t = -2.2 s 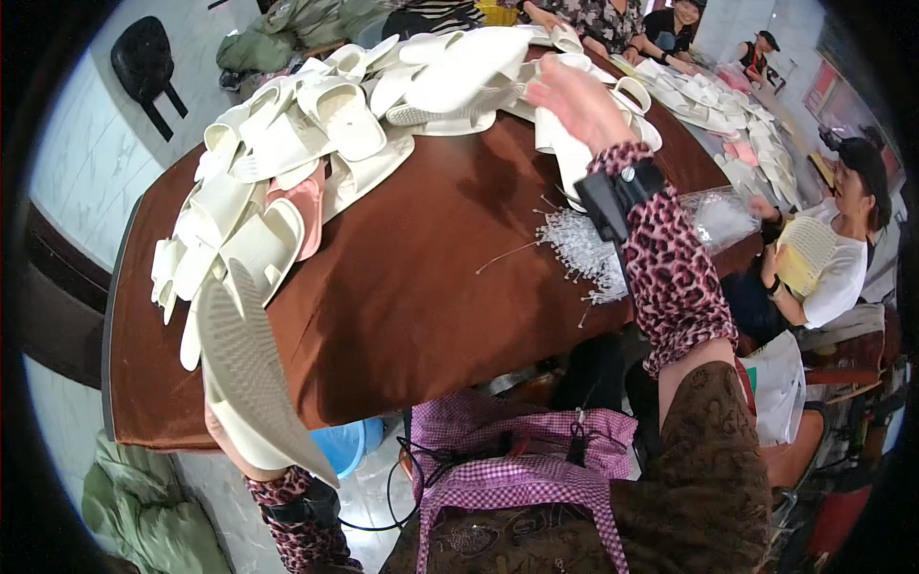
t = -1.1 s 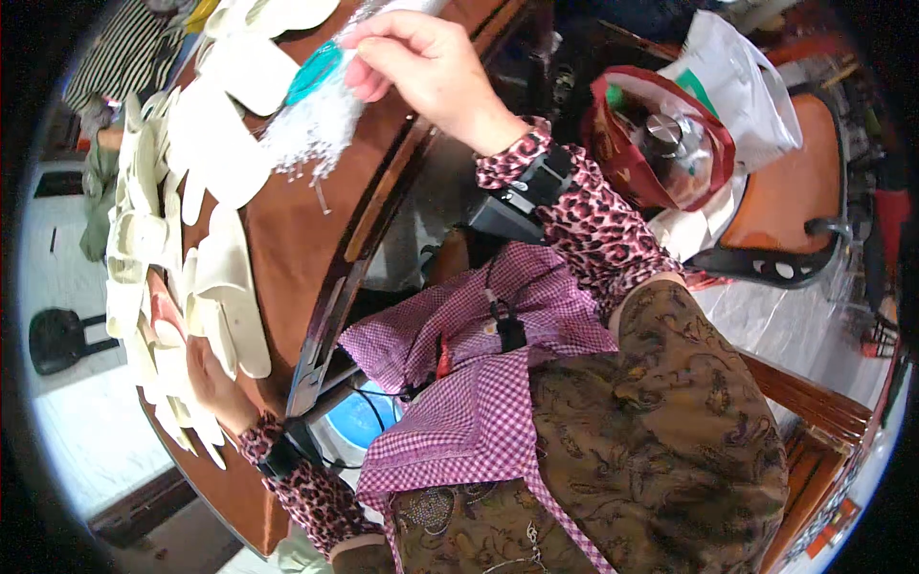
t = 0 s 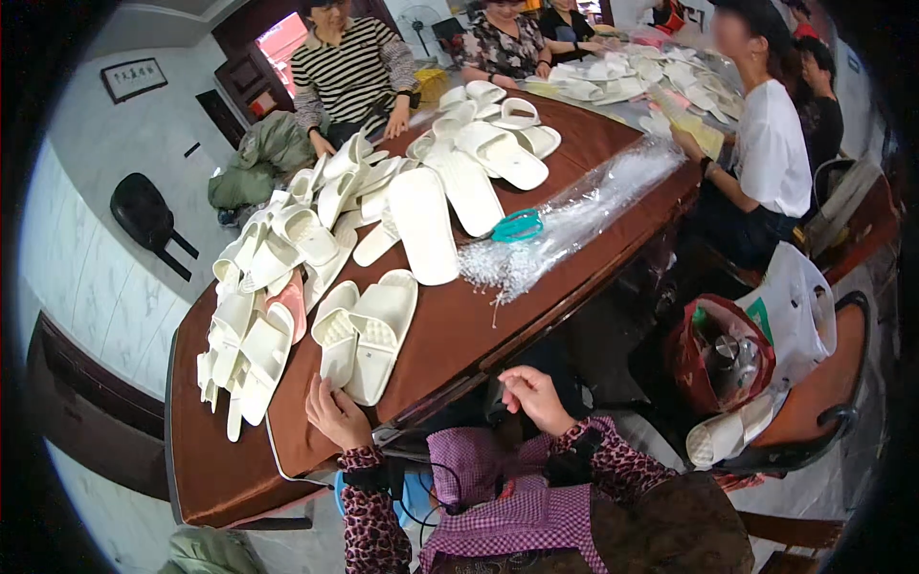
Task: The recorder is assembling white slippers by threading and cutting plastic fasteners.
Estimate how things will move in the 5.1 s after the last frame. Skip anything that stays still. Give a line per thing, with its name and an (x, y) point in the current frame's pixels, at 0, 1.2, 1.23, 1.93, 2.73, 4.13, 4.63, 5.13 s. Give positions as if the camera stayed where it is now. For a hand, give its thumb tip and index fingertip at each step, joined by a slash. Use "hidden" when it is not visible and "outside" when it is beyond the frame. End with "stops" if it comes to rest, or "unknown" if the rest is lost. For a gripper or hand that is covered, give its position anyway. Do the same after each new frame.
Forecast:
right hand: (510, 380)/(501, 380) (514, 387)/(506, 390) (514, 388)/(507, 391) (519, 385)/(512, 388) (504, 397)/(497, 400) (519, 389)/(513, 390) (516, 390)/(509, 391) (508, 395)/(502, 398)

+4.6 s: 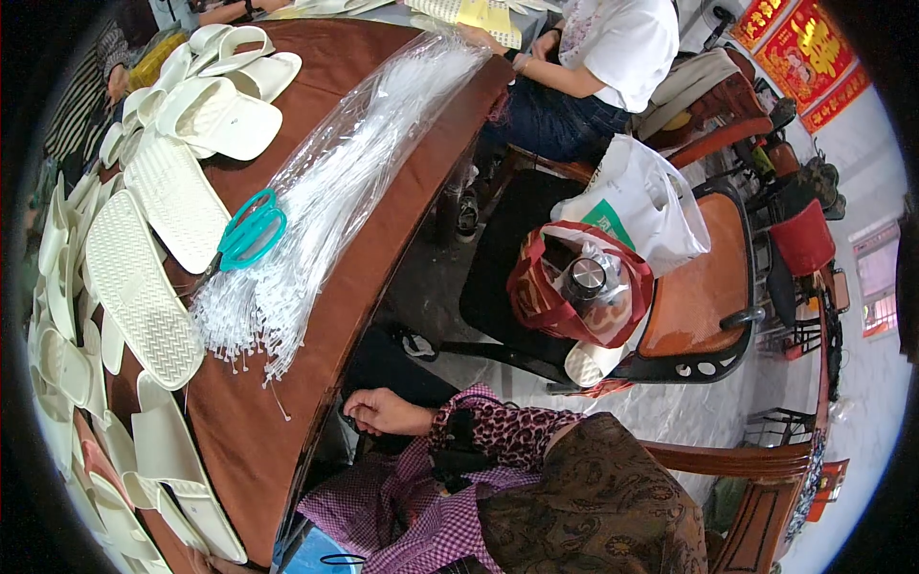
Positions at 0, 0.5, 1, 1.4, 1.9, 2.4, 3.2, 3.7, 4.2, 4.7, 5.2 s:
left hand: (202, 551)/(194, 547) (205, 549)/(196, 545) (207, 550)/(197, 546) (206, 547)/(190, 538) (203, 546)/(186, 537) (202, 545)/(186, 535) (211, 557)/(191, 546) (214, 554)/(196, 542) (212, 566)/(192, 557) (241, 534)/(214, 525) (235, 536)/(200, 524)
right hand: (356, 410)/(349, 413) (351, 418)/(346, 422) (341, 429)/(342, 433) (342, 426)/(340, 432) stops

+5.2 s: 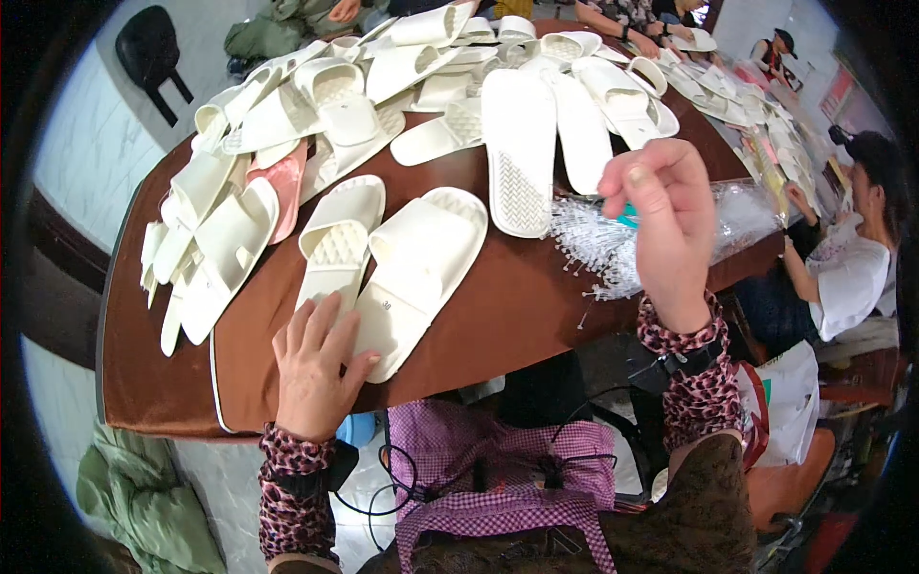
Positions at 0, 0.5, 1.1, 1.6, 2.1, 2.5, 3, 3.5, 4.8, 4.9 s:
white slipper: (419, 280) (419, 280) (419, 280) (419, 280) (419, 280) (419, 280) (419, 280) (395, 299) (412, 316) (412, 318)
white slipper: (339, 244) (339, 244) (339, 244) (339, 244) (339, 244) (339, 244) (344, 236) (345, 222) (335, 248) (336, 247)
thin plastic fastener: (609, 179) (536, 267) (436, 354) (361, 415) (323, 417) (348, 308) (406, 262) (430, 224) (378, 174) (369, 170)
left hand: (368, 356)/(350, 318) (341, 346)/(330, 315) (281, 378)/(291, 352) (295, 367)/(324, 351) (291, 354)/(305, 337) (319, 281)/(331, 290) (365, 286)/(353, 232) (384, 276)/(355, 231) (402, 297)/(367, 257) (402, 298)/(369, 257)
right hand: (634, 165)/(633, 167) (419, 378)/(431, 358) (369, 406)/(356, 357) (430, 432)/(423, 416) (386, 440)/(383, 429) (392, 342)/(391, 332) (441, 299)/(427, 278) (435, 258)/(432, 227) (377, 185)/(373, 177) (371, 185)/(368, 161)

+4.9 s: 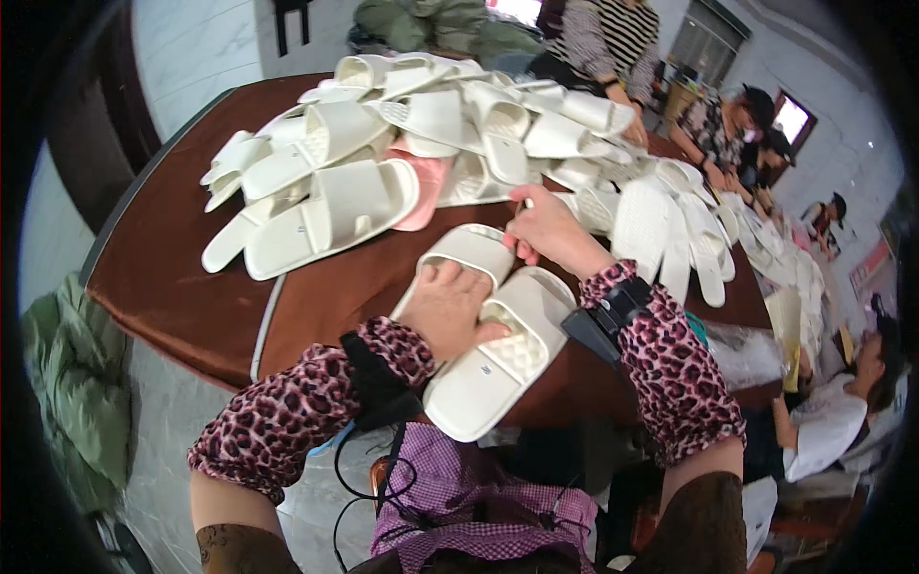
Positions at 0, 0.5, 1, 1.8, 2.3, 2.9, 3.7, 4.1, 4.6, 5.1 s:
white slipper: (503, 352) (500, 352) (525, 331) (525, 331) (525, 331) (525, 331) (525, 331) (525, 331) (525, 331) (564, 296)
white slipper: (462, 263) (459, 263) (498, 273) (498, 273) (498, 273) (498, 273) (498, 273) (498, 273) (498, 273) (506, 245)
thin plastic fastener: (514, 212) (482, 219) (549, 203) (555, 224) (550, 220) (541, 218) (527, 222) (529, 226) (529, 222) (575, 155)
left hand: (501, 331)/(482, 284) (508, 329)/(489, 287) (487, 320)/(479, 301) (540, 228)/(540, 233) (533, 221)/(536, 226) (526, 210)/(534, 222) (516, 220)/(518, 223) (516, 223)/(518, 226) (509, 215)/(511, 219) (446, 187)/(450, 193)
right hand: (514, 227)/(512, 204) (499, 233)/(495, 235) (561, 195)/(551, 190) (575, 210)/(567, 205) (568, 215)/(558, 210) (557, 226)/(549, 222) (545, 228)/(543, 223) (546, 231)/(544, 230) (545, 227)/(545, 226) (582, 135)/(582, 138)

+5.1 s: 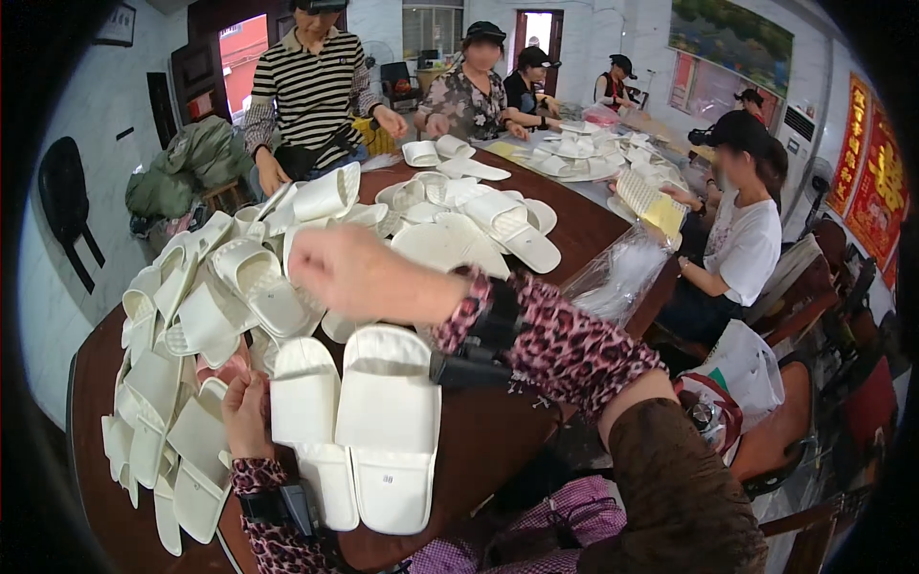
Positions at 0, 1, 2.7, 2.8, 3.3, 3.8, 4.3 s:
white slipper: (389, 428) (479, 204) hidden hidden hidden hidden hidden
white slipper: (312, 428) (449, 181) hidden hidden hidden hidden hidden
white slipper with textured sole: (438, 247) (443, 303) (487, 223) stops
left hand: (254, 373)/(261, 375) (276, 381)/(282, 383) (286, 381)/(293, 385) stops
right hand: (296, 273)/(301, 270) (411, 332)/(414, 318) (606, 288)/(598, 282) stops

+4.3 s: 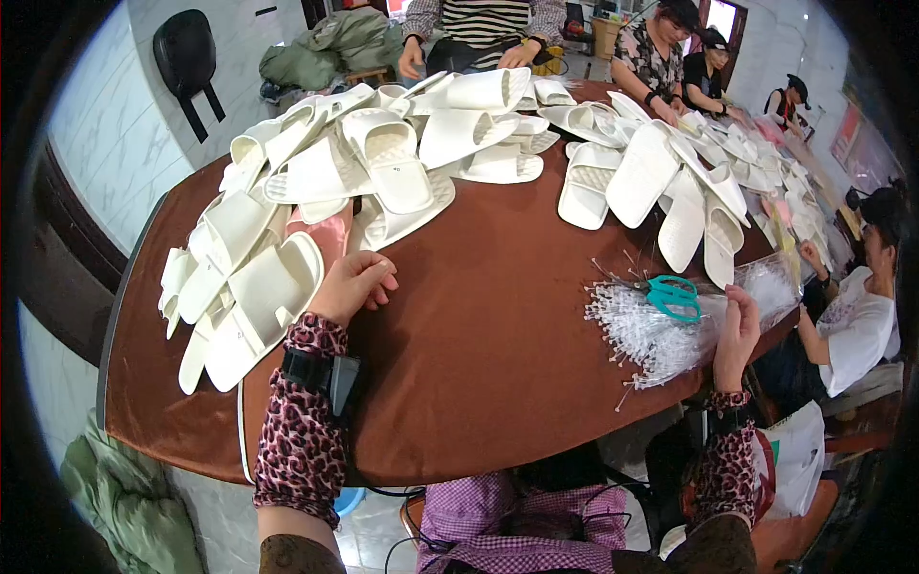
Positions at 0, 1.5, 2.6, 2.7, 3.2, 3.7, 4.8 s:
white slipper: (178, 281) (178, 281) (178, 281) (178, 281) (178, 281) (242, 298) (279, 343)
white slipper: hidden hidden (224, 283) (224, 283) (224, 283) (232, 280) (246, 268)
left hand: (386, 262)/(391, 272) (374, 263)/(379, 273) (431, 271)/(436, 277) (430, 272)/(436, 276) (242, 285)/(247, 282) (240, 320)/(237, 309) (221, 218)/(230, 228)
right hand: (735, 302)/(732, 290) (720, 301)/(720, 293) (726, 304)/(723, 295) (725, 301)/(722, 292) (725, 294)/(724, 285) (724, 300)/(723, 292) (703, 272)/(699, 262)

